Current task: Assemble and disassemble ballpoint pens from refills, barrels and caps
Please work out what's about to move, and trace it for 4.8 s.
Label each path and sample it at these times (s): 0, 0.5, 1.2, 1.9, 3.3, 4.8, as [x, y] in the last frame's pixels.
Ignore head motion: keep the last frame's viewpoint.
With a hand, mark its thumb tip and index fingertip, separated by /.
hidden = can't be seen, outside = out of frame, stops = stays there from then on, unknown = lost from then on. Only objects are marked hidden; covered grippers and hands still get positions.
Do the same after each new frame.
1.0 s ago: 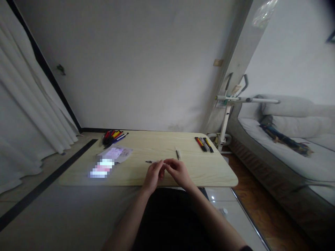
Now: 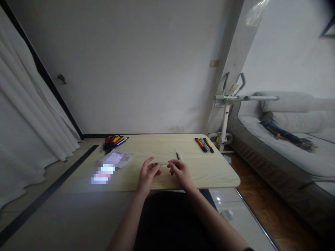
black pen cap: [154, 165] [155, 164] [154, 163] [153, 163] [165, 167] [165, 167]
left hand: [159, 166]/[154, 158] [156, 166]/[151, 161] [156, 165]/[150, 161] [155, 165]/[147, 158] [159, 167]/[156, 162] [158, 166]/[154, 158]

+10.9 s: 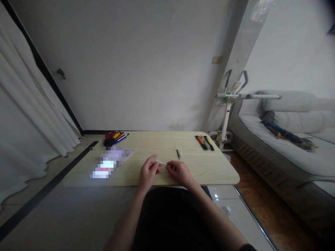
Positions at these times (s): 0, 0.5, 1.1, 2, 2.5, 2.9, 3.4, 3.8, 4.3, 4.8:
right hand: [168, 168]/[166, 167] [168, 167]/[167, 167] [169, 167]/[167, 167] [171, 164]/[167, 161] [174, 162]/[172, 160] [175, 164]/[173, 162] stops

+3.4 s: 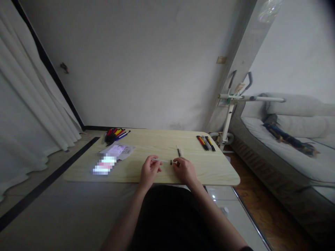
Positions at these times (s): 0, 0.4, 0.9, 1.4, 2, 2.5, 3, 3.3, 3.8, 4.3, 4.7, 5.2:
left hand: [160, 161]/[158, 158] [160, 162]/[158, 158] [161, 162]/[159, 159] [160, 162]/[158, 160] [161, 162]/[160, 160] [162, 162]/[162, 162] [163, 162]/[161, 164] [162, 161]/[161, 163] [161, 161]/[162, 161] [164, 166]/[162, 164] [162, 165]/[160, 166] [161, 165]/[159, 166]

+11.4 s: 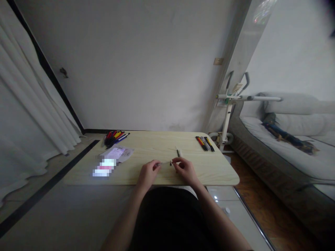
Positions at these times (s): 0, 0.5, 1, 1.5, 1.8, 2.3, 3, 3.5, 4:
clear pen barrel: [163, 163] [163, 162] [163, 162] [151, 155] [151, 155] [160, 159] [161, 162] stops
left hand: [161, 167]/[162, 164] [161, 165]/[162, 163] [161, 166]/[161, 164] [156, 160]/[154, 159] [156, 160]/[154, 160] [160, 164]/[158, 164] stops

